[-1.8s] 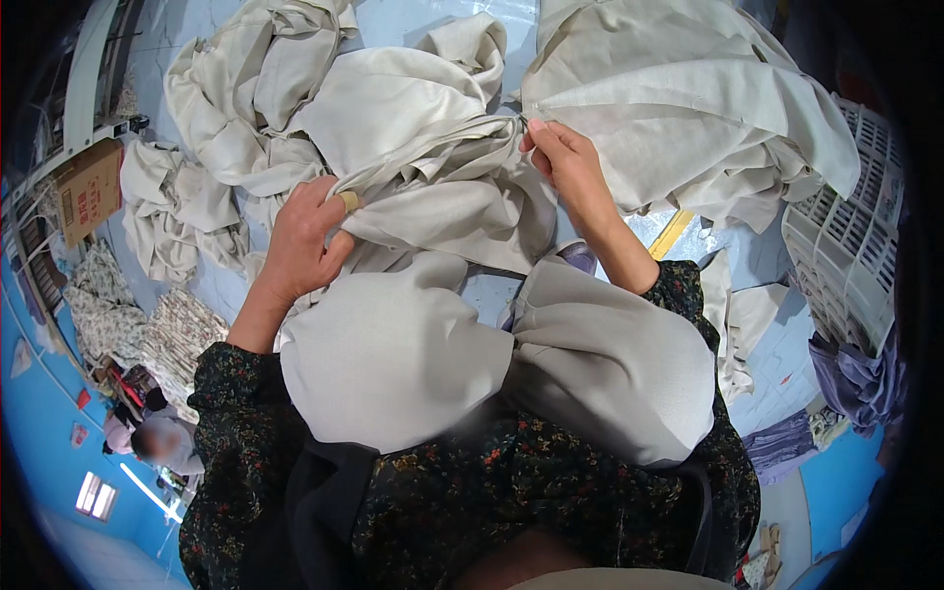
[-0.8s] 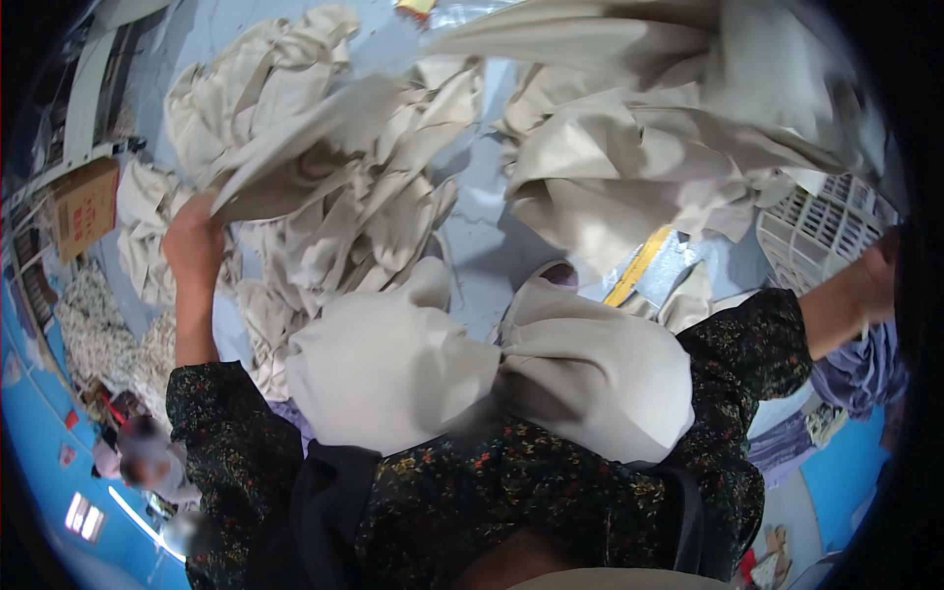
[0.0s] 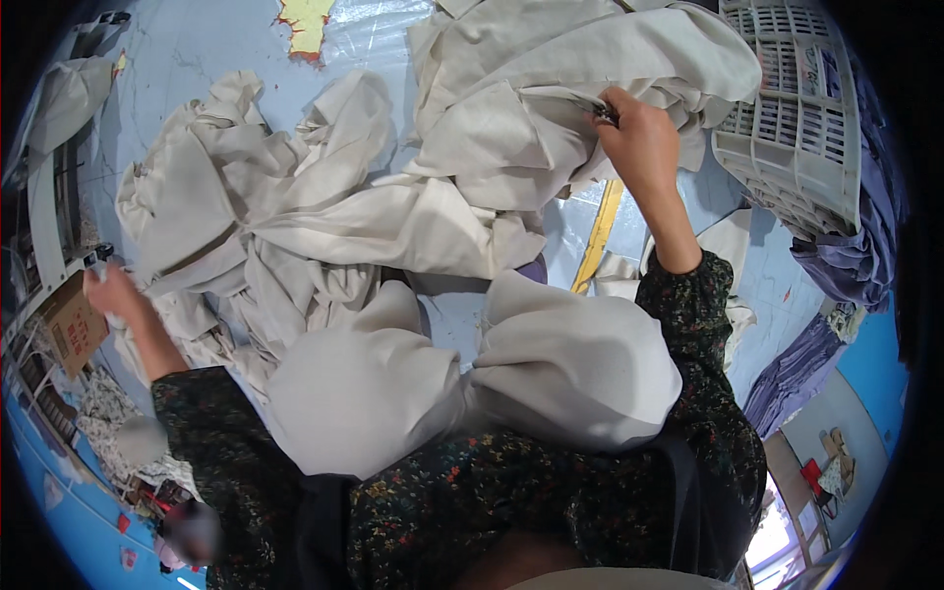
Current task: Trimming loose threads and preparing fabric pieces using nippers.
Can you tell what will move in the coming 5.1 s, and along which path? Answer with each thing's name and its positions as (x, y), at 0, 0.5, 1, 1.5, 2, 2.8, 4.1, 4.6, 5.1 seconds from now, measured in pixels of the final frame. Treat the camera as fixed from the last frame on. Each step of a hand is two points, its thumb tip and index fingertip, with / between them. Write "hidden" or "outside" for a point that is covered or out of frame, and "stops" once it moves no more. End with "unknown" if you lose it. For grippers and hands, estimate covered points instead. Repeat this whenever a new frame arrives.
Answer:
black thread nippers: (606, 112) (741, 124) (566, 153) (565, 156) (603, 56) (525, 23) hidden (536, 27) (547, 38)
beige fabric piece: (406, 224) (474, 179) (420, 204) (419, 208) (438, 142) hidden hidden hidden hidden
beige fabric piece: (339, 133) (339, 133) (339, 133) (339, 133) (339, 133) (393, 92) outside outside outside
left hand: (109, 260)/(96, 251) (360, 232)/(390, 185) (331, 278)/(347, 224) (330, 278)/(346, 227) (368, 235)/(352, 153) (346, 126)/(347, 108) (425, 121)/(398, 71) (285, 131)/(285, 108) (247, 189)/(245, 168)
right hand: (600, 114)/(615, 95) (761, 116)/(748, 120) (572, 139)/(557, 168) (570, 135)/(551, 163) (596, 68)/(573, 54) (524, 1)/(514, 31) (843, 119)/(837, 121) outside/(537, 31) (549, 15)/(534, 38)

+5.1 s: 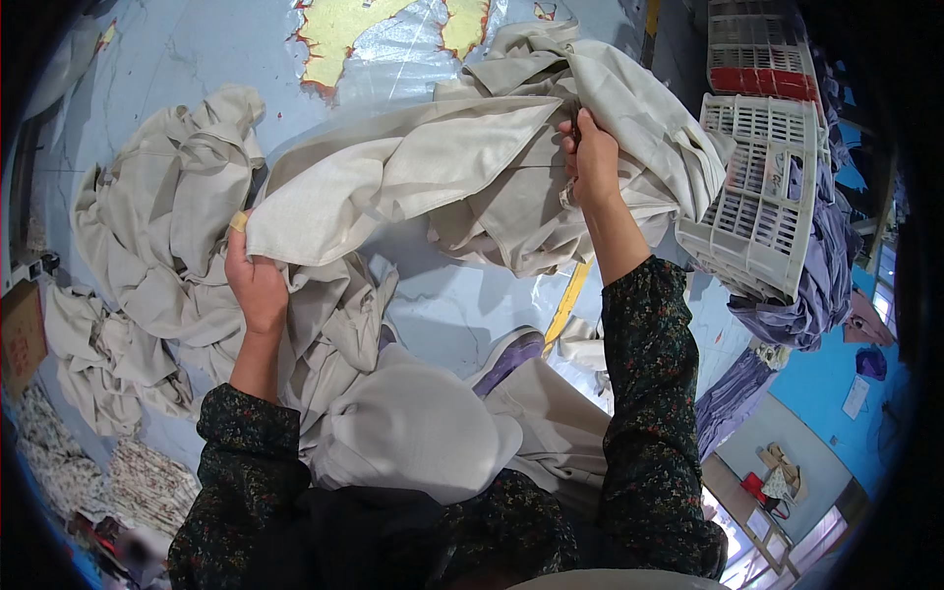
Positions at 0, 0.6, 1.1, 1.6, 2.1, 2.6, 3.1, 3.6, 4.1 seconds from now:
black thread nippers: (574, 133) (459, 161) (836, 184) (546, 245) (527, 220) (545, 251) (540, 234) (792, 184) (534, 192)
beige fabric piece: (398, 170) (359, 172) (659, 134) (625, 173) (625, 173) (625, 173) (625, 173) hidden hidden
beige fabric piece: hidden hidden (326, 268) (437, 251) (463, 280) (451, 276) (480, 302) (646, 136) (613, 206)
beige fabric piece: hidden hidden hidden hidden hidden hidden hidden (307, 287) (337, 322)
left hand: (260, 233)/(259, 209) (262, 238)/(260, 212) (433, 230)/(423, 205) (414, 243)/(406, 239) (427, 242)/(423, 234) (411, 257)/(404, 252) (435, 257)/(434, 235) (436, 266)/(428, 242) (349, 247)/(335, 257)
right hand: (580, 111)/(562, 131) (454, 129)/(464, 159) (836, 172)/(830, 168) (553, 221)/(541, 259) (516, 206)/(519, 236) (556, 224)/(535, 265) (532, 211)/(517, 231) (796, 176)/(781, 188) (509, 212)/(501, 186)

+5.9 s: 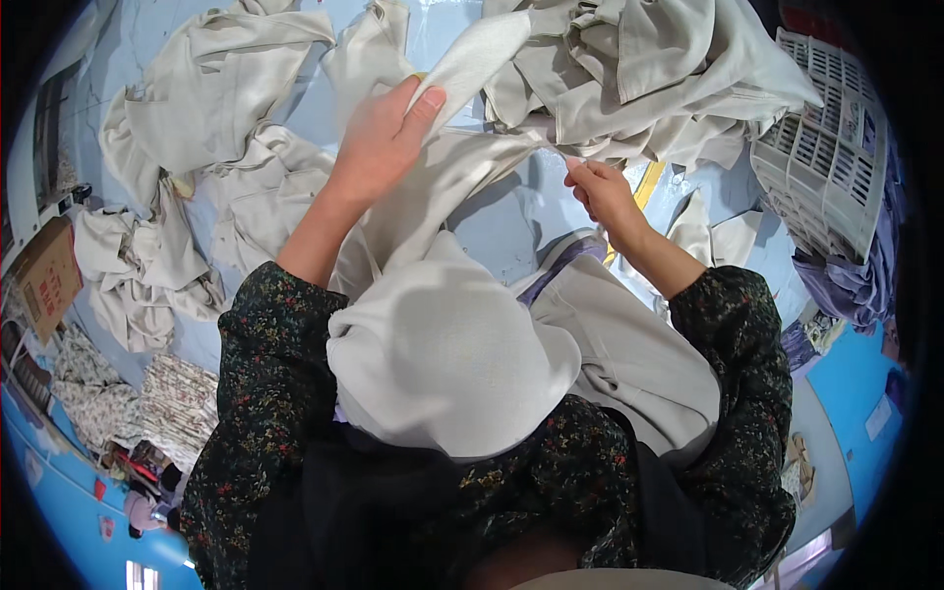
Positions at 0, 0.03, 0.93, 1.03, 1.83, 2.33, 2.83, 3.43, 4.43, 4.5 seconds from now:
black thread nippers: hidden hidden hidden hidden (794, 100) (695, 91) (654, 68) hidden hidden hidden
beige fabric piece: (457, 74) (460, 73) outside outside (685, 28) (749, 24) (749, 24) hidden hidden hidden
beige fabric piece: (221, 88) (221, 88) (221, 88) (221, 88) (379, 34) (434, 71) (434, 79) (438, 27) (726, 77) (738, 83)
beige fabric piece: hidden hidden hidden hidden hidden hidden hidden (260, 22) (260, 22) (312, 23)
left hand: (441, 91)/(424, 110) (440, 91)/(424, 111) (447, 118)/(415, 45) (438, 92)/(401, 24) (437, 87)/(423, 79) (460, 123)/(456, 109) (474, 125)/(474, 105) (484, 102)/(482, 87) (493, 66)/(491, 10) (474, 70)/(477, 30)

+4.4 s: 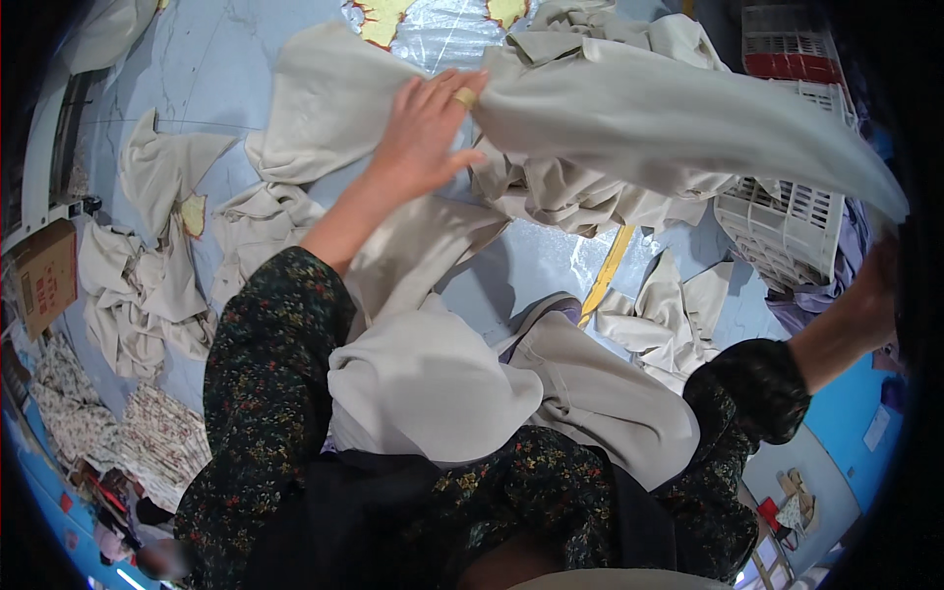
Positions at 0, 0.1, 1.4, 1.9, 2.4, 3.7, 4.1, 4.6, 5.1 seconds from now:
black thread nippers: hidden hidden (568, 192) (557, 193) (583, 182) (520, 92) (524, 81) (471, 166) (497, 122)
beige fabric piece: (689, 142) (700, 146) (659, 108) (659, 108) (659, 108) (659, 108) (659, 108) (659, 108) hidden
beige fabric piece: (332, 103) (361, 93) (390, 143) (388, 143) (399, 117) (342, 104) (332, 109) outside (572, 80)
left hand: (490, 142)/(491, 94) (474, 145)/(479, 110) (460, 159)/(453, 154) (453, 165)/(449, 161) (418, 95)/(423, 96) (426, 114)/(428, 102) (414, 100)/(414, 92) outside (304, 160)/(305, 119)

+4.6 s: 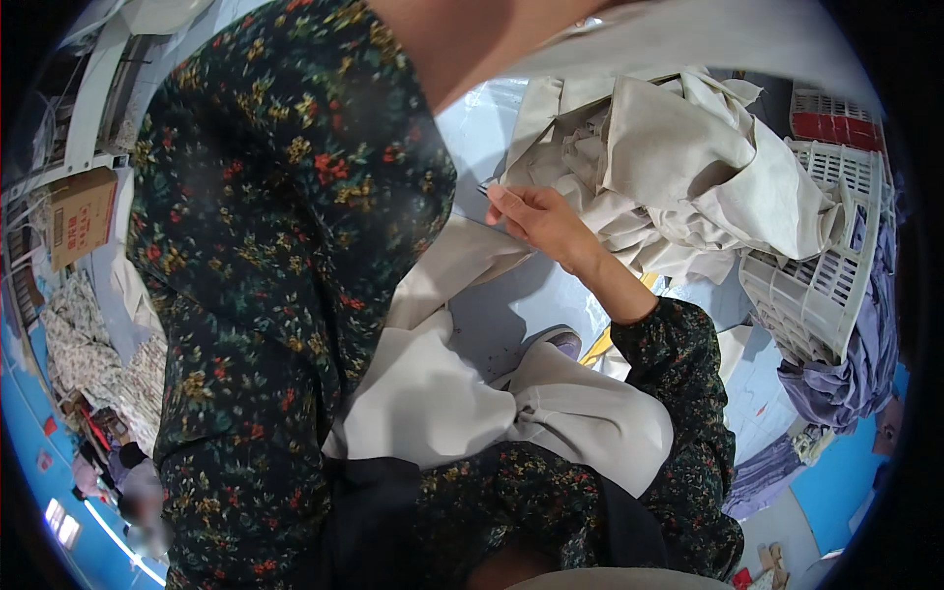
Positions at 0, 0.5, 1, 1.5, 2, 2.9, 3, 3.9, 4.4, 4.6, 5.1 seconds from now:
black thread nippers: (490, 193) (526, 151) (762, 107) (546, 248) (498, 233) (648, 207) (631, 179) (639, 173) (474, 171) (534, 169) (415, 142)
beige fabric piece: (693, 37) (605, 117) (646, 117) (623, 185) (623, 185) hidden hidden hidden hidden hidden hidden
beige fabric piece: hidden (280, 170) (352, 190) (420, 238) (410, 255) (248, 333) (253, 314) (251, 304) stops
beige hemmed fabric piece: hidden hidden hidden hidden hidden (554, 160) (554, 160) (495, 132) (346, 193) (394, 187) (398, 194)
left hand: outside (339, 161)/(344, 122) (336, 201)/(344, 180) (389, 263)/(395, 240) (383, 293)/(392, 271) (298, 469)/(286, 453) (283, 330)/(272, 326) (396, 106)/(401, 94) (395, 242)/(390, 208) (439, 234)/(435, 220) (376, 123)/(371, 124)
right hand: (497, 184)/(499, 222) (516, 155)/(536, 119) (749, 95)/(753, 75) (552, 230)/(538, 262) (500, 214)/(494, 248) (630, 192)/(649, 176) (632, 176)/(645, 163) (633, 170)/(630, 146) (459, 176)/(474, 165) (525, 171)/(539, 165) (419, 128)/(414, 155)

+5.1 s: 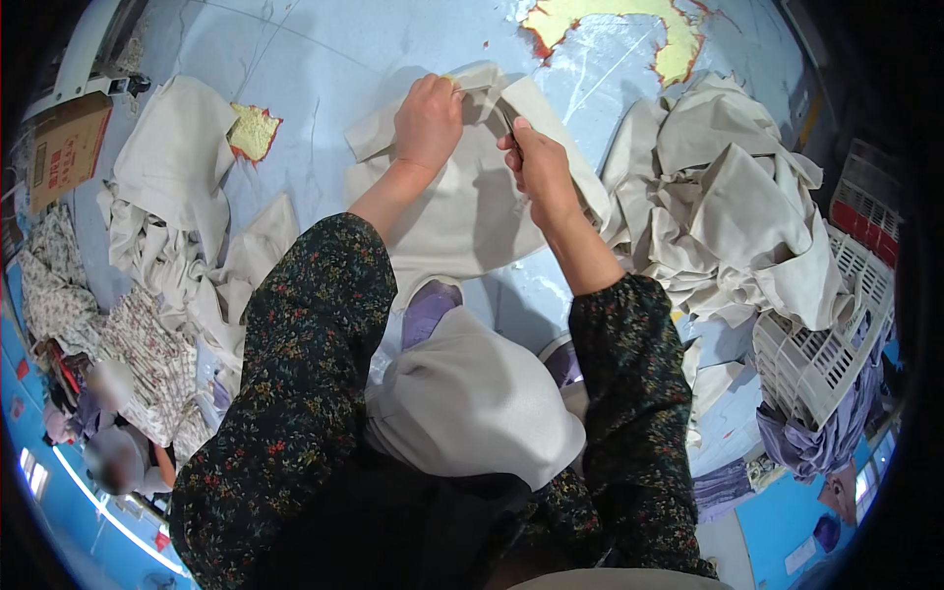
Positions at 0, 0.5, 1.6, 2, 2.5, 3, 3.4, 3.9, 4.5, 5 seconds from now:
black thread nippers: (510, 133) (496, 108) (387, 174) (385, 174) (382, 173) (412, 122) (627, 107) (773, 263) hidden hidden
beige hemmed fabric piece: (472, 184) (460, 181) (431, 173) (444, 170) (446, 178) (424, 197) (445, 171) (535, 151) stops
beige fabric piece: (745, 206) (745, 206) (745, 206) (745, 206) (745, 206) (745, 206) (745, 206) (762, 227) (806, 244) (852, 363)
left hand: (459, 94)/(452, 93) (456, 107)/(450, 106) (383, 199)/(376, 184) (381, 197)/(370, 181) (374, 197)/(361, 192) (339, 194)/(327, 190) (413, 117)/(395, 77) (495, 150)/(514, 121) (755, 153)/(735, 146) (810, 193)/(813, 131)
right hand: (520, 119)/(504, 147) (510, 97)/(483, 113) (389, 170)/(401, 176) (381, 158)/(392, 170) (375, 164)/(398, 184) (403, 120)/(420, 145) (607, 107)/(633, 78) (766, 252)/(782, 238) (885, 372)/(888, 362) unknown

